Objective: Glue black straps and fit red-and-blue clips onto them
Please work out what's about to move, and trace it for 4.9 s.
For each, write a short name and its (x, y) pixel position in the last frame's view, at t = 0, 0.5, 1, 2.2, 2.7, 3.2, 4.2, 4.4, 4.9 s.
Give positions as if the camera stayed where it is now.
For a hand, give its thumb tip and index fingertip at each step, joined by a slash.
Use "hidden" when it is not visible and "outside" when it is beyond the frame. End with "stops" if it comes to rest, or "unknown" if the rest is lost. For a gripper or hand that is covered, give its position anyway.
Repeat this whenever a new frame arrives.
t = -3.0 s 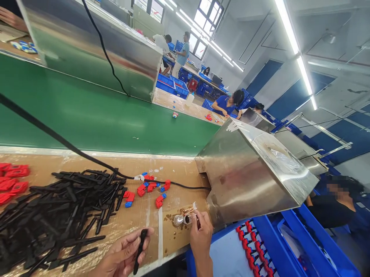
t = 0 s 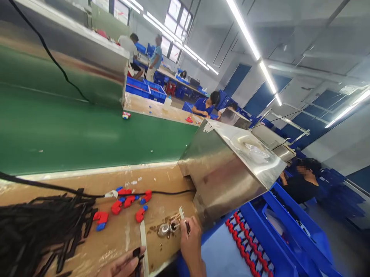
black plastic strap: hidden (153, 267) (153, 268) outside outside outside outside outside outside
wooden glue swab: (180, 223) (181, 223) (173, 244) (161, 255) (157, 256) (160, 261) (181, 221) (177, 223) hidden
right hand: (183, 222)/(178, 230) (190, 214)/(187, 227) (180, 238)/(173, 250) (165, 254)/(159, 259) (160, 251)/(155, 262) (160, 258)/(154, 267) (183, 220)/(177, 226) (178, 223)/(176, 220) (142, 219)/(144, 214)

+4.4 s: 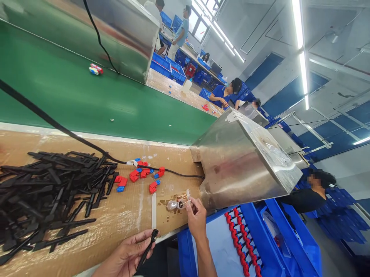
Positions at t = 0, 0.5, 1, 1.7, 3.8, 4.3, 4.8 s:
black plastic strap: (147, 251) (129, 241) (119, 238) (103, 233) hidden hidden hidden
red-and-blue clip: (154, 186) (154, 186) (149, 188) (140, 203) hidden (139, 226) (139, 226)
left hand: (154, 240)/(154, 232) (133, 234)/(136, 222) unknown
right hand: (187, 202)/(185, 199) (156, 191)/(158, 187) (149, 192)/(147, 190) (136, 203)/(137, 197) unknown

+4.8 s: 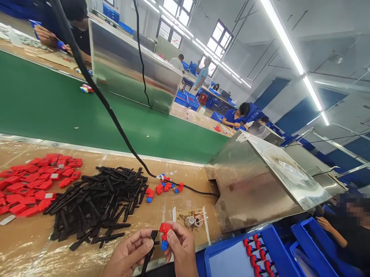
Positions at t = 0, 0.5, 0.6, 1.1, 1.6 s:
right hand: (169, 229)/(160, 226) (167, 228)/(159, 224) (166, 228)/(159, 224) (165, 232)/(158, 229) (161, 237)/(157, 234)

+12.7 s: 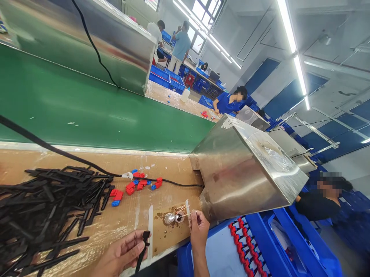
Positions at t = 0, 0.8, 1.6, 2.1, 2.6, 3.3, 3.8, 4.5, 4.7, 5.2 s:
wooden glue swab: (186, 215) (172, 235) (164, 237) (162, 237) (153, 240) (152, 246) (181, 226) (188, 215) (185, 214) (182, 214)
black plastic strap: (142, 251) (151, 253) (147, 255) (146, 251) (141, 252) (132, 265) (129, 267) (125, 264) (125, 263) (100, 265)
left hand: (147, 242)/(149, 239) (156, 246)/(160, 245) (149, 250)/(154, 250) (147, 246)/(152, 242) (144, 245)/(147, 242) (138, 254)/(145, 252) (136, 254)/(142, 250) (133, 257)/(138, 244) (133, 257)/(137, 245) (108, 255)/(114, 243)
right hand: (193, 210)/(188, 219) (178, 233)/(169, 239) (171, 237)/(165, 237) (170, 237)/(165, 246) (157, 241)/(151, 248) (156, 244)/(151, 252) (187, 223)/(181, 232) (193, 213)/(188, 220) (187, 214)/(183, 219) (167, 211)/(166, 208)

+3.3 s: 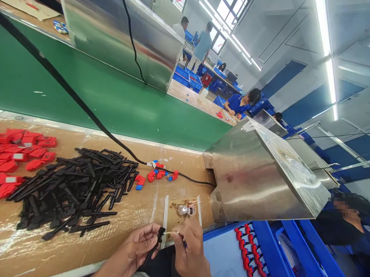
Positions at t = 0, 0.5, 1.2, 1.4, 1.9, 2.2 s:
wooden glue swab: (172, 232) (196, 220) (201, 211) (197, 210) (195, 209) (194, 208)
black plastic strap: (154, 245) (153, 246) (149, 243) (149, 243) (128, 240) hidden
left hand: (161, 236)/(164, 237) (160, 236)/(162, 234) (157, 239)/(158, 228) (157, 238)/(157, 229) (136, 232)/(138, 223) unknown
right hand: (176, 232)/(170, 238) (203, 218)/(195, 226) (206, 210)/(200, 216) (200, 210)/(195, 214) (183, 203)/(182, 201) (145, 187)/(144, 180)

